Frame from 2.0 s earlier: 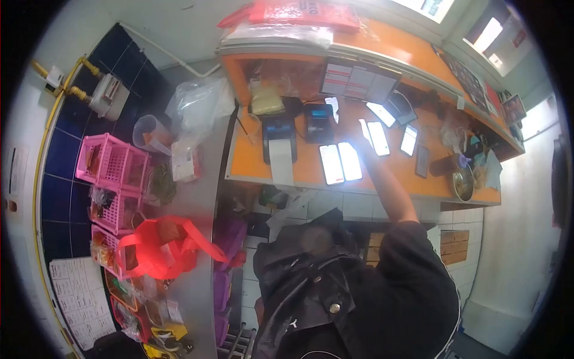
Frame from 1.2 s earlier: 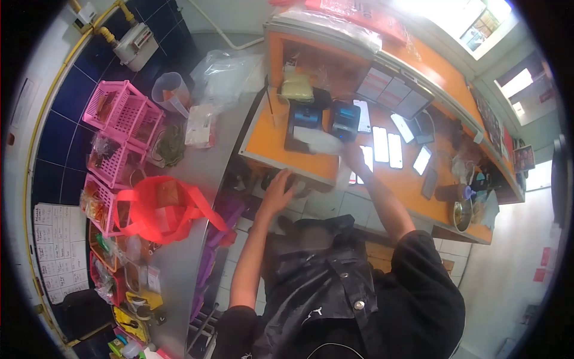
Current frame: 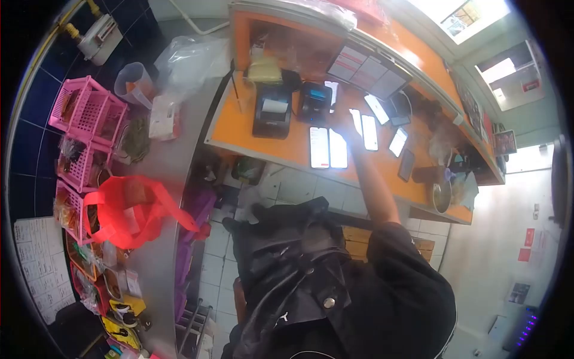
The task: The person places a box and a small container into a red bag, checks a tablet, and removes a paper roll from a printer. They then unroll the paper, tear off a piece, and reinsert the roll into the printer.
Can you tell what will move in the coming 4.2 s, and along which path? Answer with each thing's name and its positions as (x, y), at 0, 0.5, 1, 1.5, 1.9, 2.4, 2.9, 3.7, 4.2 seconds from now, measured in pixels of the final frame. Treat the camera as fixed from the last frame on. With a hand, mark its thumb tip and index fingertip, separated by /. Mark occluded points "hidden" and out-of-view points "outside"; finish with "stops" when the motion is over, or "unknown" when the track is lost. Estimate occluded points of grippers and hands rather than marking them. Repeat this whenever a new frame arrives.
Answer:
left hand: (240, 279)/(239, 276) (228, 273)/(226, 268) unknown
right hand: (324, 112)/(339, 88) (339, 99)/(351, 71) (336, 96)/(353, 69) (314, 113)/(325, 85) (295, 138)/(297, 111) (286, 178)/(288, 166) (289, 182)/(289, 168) (281, 101)/(281, 89) (274, 111)/(273, 99)

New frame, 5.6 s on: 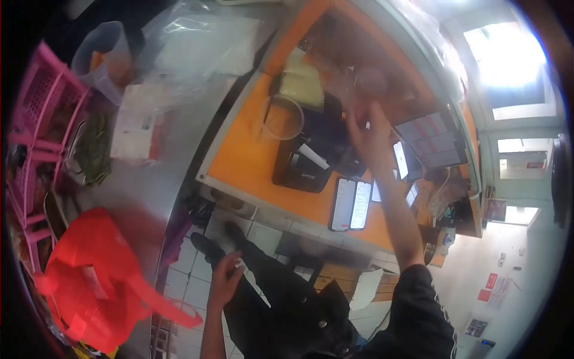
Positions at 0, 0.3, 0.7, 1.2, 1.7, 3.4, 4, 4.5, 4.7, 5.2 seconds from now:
black EPPOS receipt printer with blue lid: (308, 154) (314, 151) (313, 152) (316, 151) (324, 137) (321, 150) stops
nearly empty paper roll with black core: hidden hidden hidden (320, 165) (328, 159) (257, 169) stops
clear plastic pack of paper rolls: hidden hidden hidden hidden hidden (406, 165) (372, 242) (320, 263) (314, 262) (312, 269)
left hand: (242, 269)/(239, 254) (293, 188)/(292, 166) (307, 174)/(303, 154) (306, 168)/(303, 156) (327, 163)/(322, 146) (270, 179)/(248, 152) (353, 257)/(355, 224) (299, 276)/(297, 266) (294, 272)/(292, 265) (298, 266)/(293, 269)
right hand: (347, 115)/(357, 113) (315, 173)/(328, 152) (322, 154)/(335, 133) (327, 155)/(335, 131) (335, 135)/(363, 111) (411, 183)/(416, 177) (373, 251)/(366, 253) (329, 251)/(326, 251) (321, 266)/(310, 251) (305, 267)/(308, 250)

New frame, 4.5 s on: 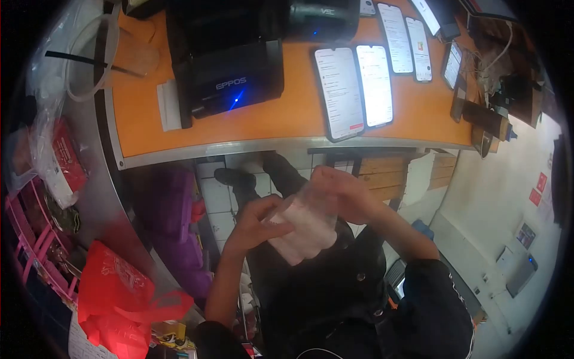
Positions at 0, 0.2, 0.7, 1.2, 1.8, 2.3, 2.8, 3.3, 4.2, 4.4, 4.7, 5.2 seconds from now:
clear plastic pack of paper rolls: (303, 226) (301, 221) (304, 227) (316, 224) (411, 9) (397, 11) stops
white paper roll: hidden hidden (306, 198) (403, 179) (399, 208) (331, 211) (231, 216) (234, 222) (220, 222) (221, 220) (262, 191) (266, 186)
plastic-wrapped white paper roll: hidden hidden hidden (414, 151) (407, 178) (407, 146) (400, 95) hidden hidden hidden hidden hidden
left hand: (291, 231)/(288, 214) (286, 223)/(283, 213) (293, 210)/(288, 215) (289, 191)/(298, 196) (433, 13)/outside (338, 210)/(315, 211) (226, 228)/(245, 209) (251, 216)/(241, 214) (233, 215)/(225, 211) (231, 219)/(225, 208) (249, 192)/(244, 167) (265, 191)/(256, 165)
right hand: (325, 190)/(320, 190) (316, 219)/(298, 190) (301, 213)/(301, 182) (414, 142)/(400, 140) (396, 195)/(386, 189) (330, 229)/(326, 216) (378, 109)/(387, 81) unknown

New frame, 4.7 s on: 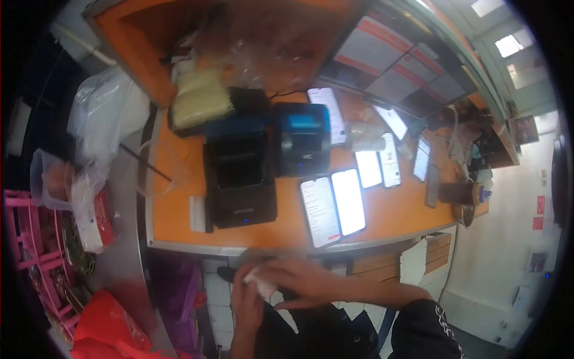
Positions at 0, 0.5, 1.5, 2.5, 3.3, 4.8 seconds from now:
white paper roll: (261, 282) (264, 278) (254, 270) (255, 269) (248, 258) (362, 129)
left hand: (252, 282)/(249, 265) (263, 281)/(258, 264) (270, 278)/(245, 262) (268, 281)/(247, 257) (262, 273)/(233, 244) (235, 283)/(226, 274)
right hand: (279, 298)/(262, 275) (278, 288)/(270, 268) (323, 232)/(330, 204) (272, 273)/(267, 263) (265, 257)/(266, 250) (363, 141)/(370, 127)

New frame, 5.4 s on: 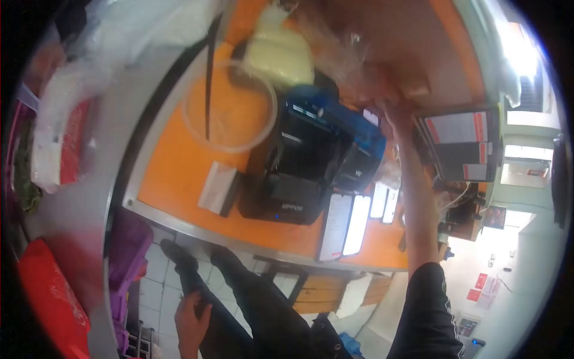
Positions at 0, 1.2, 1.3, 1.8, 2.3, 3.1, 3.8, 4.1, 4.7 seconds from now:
left hand: (209, 308)/(197, 294) (214, 329)/(200, 317) (222, 331)/(204, 316) (189, 232)/(171, 223) unknown
right hand: (381, 93)/(391, 82) (366, 76)/(360, 71) (382, 123)/(381, 108) (252, 305)/(247, 297) unknown

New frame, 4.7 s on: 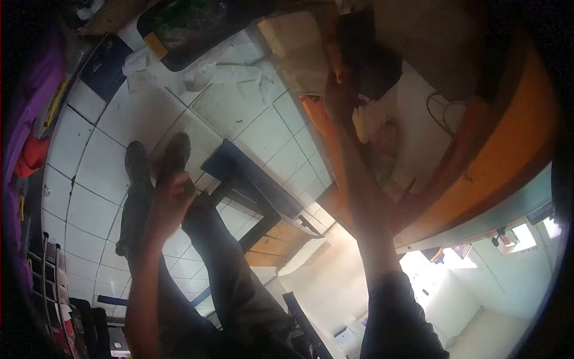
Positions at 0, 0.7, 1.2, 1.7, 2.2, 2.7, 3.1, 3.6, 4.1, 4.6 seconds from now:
left hand: (193, 189)/(185, 174) (156, 199)/(152, 190) (316, 84)/(313, 69) (332, 46)/(329, 45) (255, 75)/(263, 73) (103, 275)/(105, 266) (144, 309)/(144, 300) (147, 314)/(148, 307) (122, 328)/(119, 316) unknown
right hand: (319, 82)/(329, 74) (334, 86)/(341, 74) (361, 69)/(352, 57) (350, 68)/(362, 56) (323, 72)/(337, 56) (318, 58)/(330, 39) (314, 64)/(327, 44) (317, 70)/(331, 51) (309, 129)/(325, 93) unknown

